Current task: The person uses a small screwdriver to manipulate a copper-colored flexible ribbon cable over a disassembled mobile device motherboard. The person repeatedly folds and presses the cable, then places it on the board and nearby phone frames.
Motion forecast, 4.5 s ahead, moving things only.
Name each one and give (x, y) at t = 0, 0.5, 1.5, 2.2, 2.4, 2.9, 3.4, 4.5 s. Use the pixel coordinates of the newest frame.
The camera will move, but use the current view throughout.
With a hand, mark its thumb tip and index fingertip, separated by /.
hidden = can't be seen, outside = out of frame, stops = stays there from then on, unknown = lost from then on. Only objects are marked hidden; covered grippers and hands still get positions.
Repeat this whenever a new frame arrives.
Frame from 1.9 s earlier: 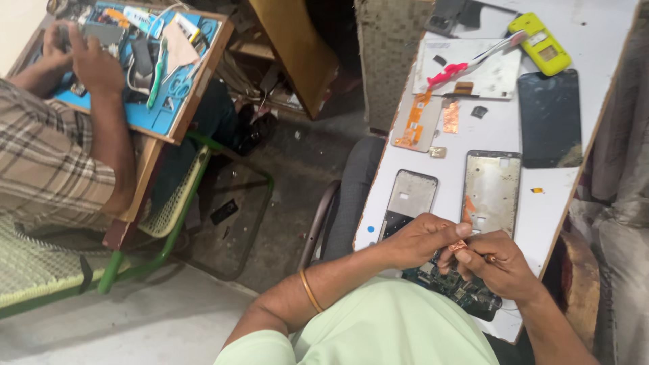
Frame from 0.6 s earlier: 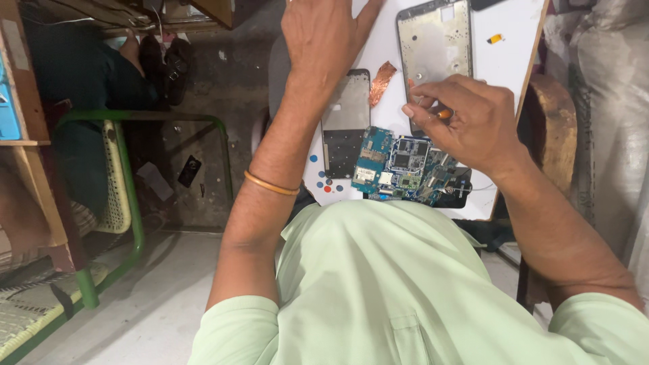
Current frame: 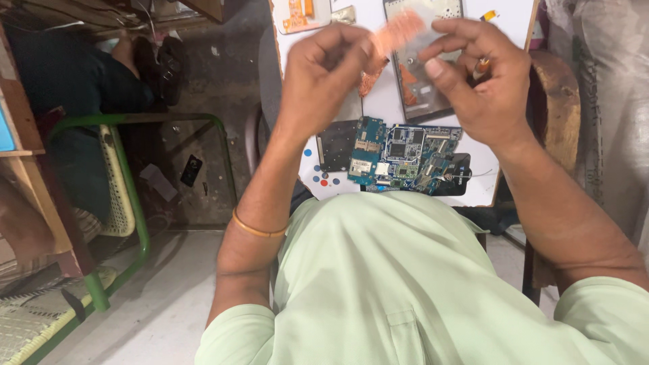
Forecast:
small orange screwdriver: (482, 67) (478, 74) (491, 115) (499, 101) (500, 98) (510, 101) (521, 111) (483, 77)
smooth copper foil strip: (396, 33) (398, 83) (410, 113) (415, 120) (418, 124) (419, 132) (420, 132) (414, 92)
left hand: (366, 42)/(373, 38) (393, 102)/(391, 72) (405, 131)/(401, 115) (408, 139)/(395, 133) (411, 143)/(399, 136) (415, 146)/(401, 144) (411, 144)/(391, 147) (395, 103)/(406, 101)
right hand: (431, 66)/(436, 36) (422, 78)/(421, 66) (419, 129)/(423, 110) (425, 133)/(434, 115) (428, 135)/(441, 119) (433, 136)/(446, 122) (437, 134)/(461, 122) (425, 96)/(424, 70)

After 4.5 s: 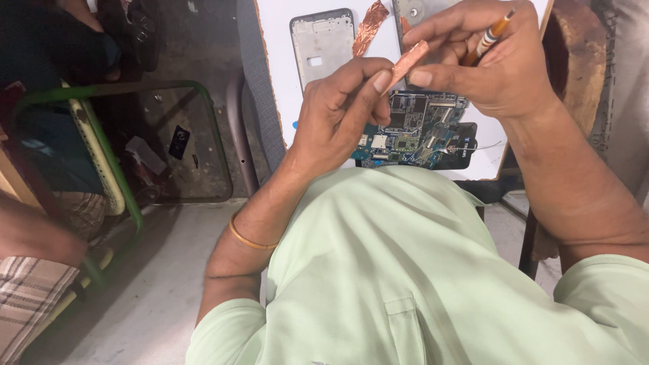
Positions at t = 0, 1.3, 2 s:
small orange screwdriver: (488, 40) hidden (519, 14)
smooth copper foil strip: (407, 63) (372, 41) (448, 49)
large metal phone frame: (426, 12) (399, 14) (395, 11)
left hand: (384, 78)/(397, 74) (348, 22)/(372, 22) (439, 55)/(445, 34)
right hand: (419, 68)/(418, 35) (444, 16)/(462, 9) (509, 27)/(509, 38)

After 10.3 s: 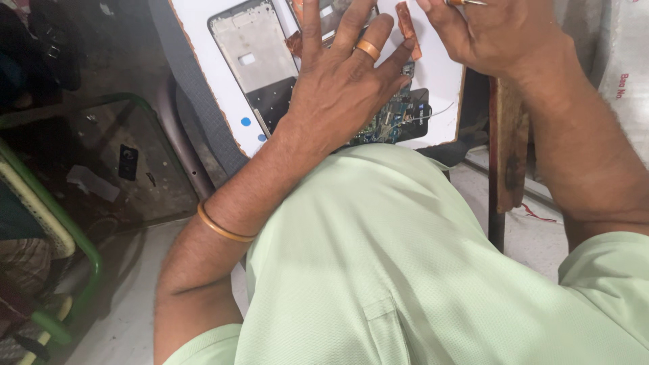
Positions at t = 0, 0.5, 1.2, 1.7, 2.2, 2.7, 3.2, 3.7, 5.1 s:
small orange screwdriver: (458, 2) (453, 16) (446, 34) (430, 8) outside (474, 6) outside (459, 7) outside
smooth copper foil strip: (409, 30) (409, 31) (408, 21) (415, 41) (412, 8) outside outside outside hidden
left hand: (400, 80)/(398, 53) (399, 80)/(400, 52) (395, 78)/(398, 49) (398, 85)/(398, 52) (375, 25)/(389, 5) outside (383, 5)/outside (353, 1)/outside outside
right hand: (436, 3)/(439, 1) (419, 1)/(420, 2) (430, 18)/(431, 31) (420, 8)/(421, 19) outside outside outside (433, 21)/outside outside

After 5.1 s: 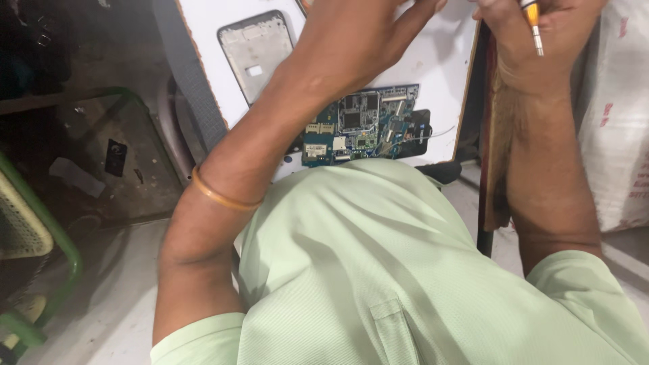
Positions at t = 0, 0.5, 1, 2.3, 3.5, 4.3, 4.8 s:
small orange screwdriver: (530, 12) (488, 60) (481, 58) (481, 58) (461, 80) (445, 80) (444, 78)
smooth copper foil strip: hidden (428, 52) (436, 50) (432, 52) (408, 72) (404, 64) (403, 63)
left hand: (426, 9)/(418, 4) (398, 67)/(394, 64) (403, 71)/(401, 52) (404, 68)/(410, 50) (387, 68)/(396, 70) (398, 58)/(399, 50) (401, 81)/(409, 65)
right hand: outside/(491, 2) (437, 53)/(448, 38) (429, 68)/(442, 45) (420, 67)/(442, 55) (410, 74)/(427, 59) (410, 71)/(416, 68) (414, 65)/(422, 64)

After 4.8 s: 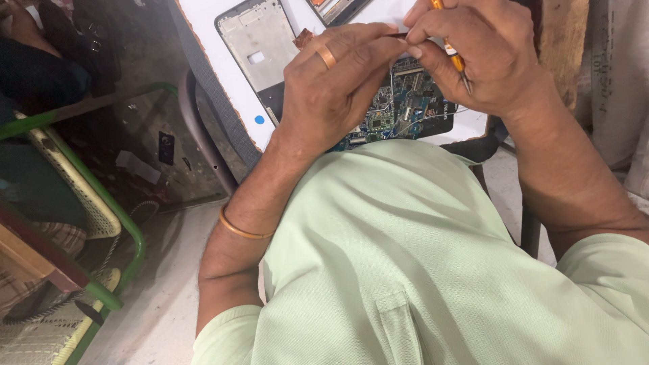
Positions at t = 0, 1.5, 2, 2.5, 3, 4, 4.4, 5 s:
small orange screwdriver: (450, 48) (472, 42) (454, 54) (415, 78) (433, 65) (437, 56) (435, 57) (444, 48)
smooth copper foil strip: (400, 35) (399, 45) (384, 87) (384, 85) (380, 75) (379, 77) (377, 77) (383, 75)
left hand: (397, 59)/(401, 40) (383, 55)/(389, 42) (311, 19)/(300, 10) (372, 85)/(377, 63) (378, 86)/(378, 71) (373, 86)/(372, 70) (373, 86)/(371, 70) (380, 87)/(376, 73)
right hand: (413, 37)/(421, 35) (420, 51)/(439, 38) (411, 84)/(429, 63) (393, 94)/(402, 79) (395, 81)/(404, 67) (400, 86)/(401, 56) (392, 86)/(398, 55) (397, 79)/(407, 53)

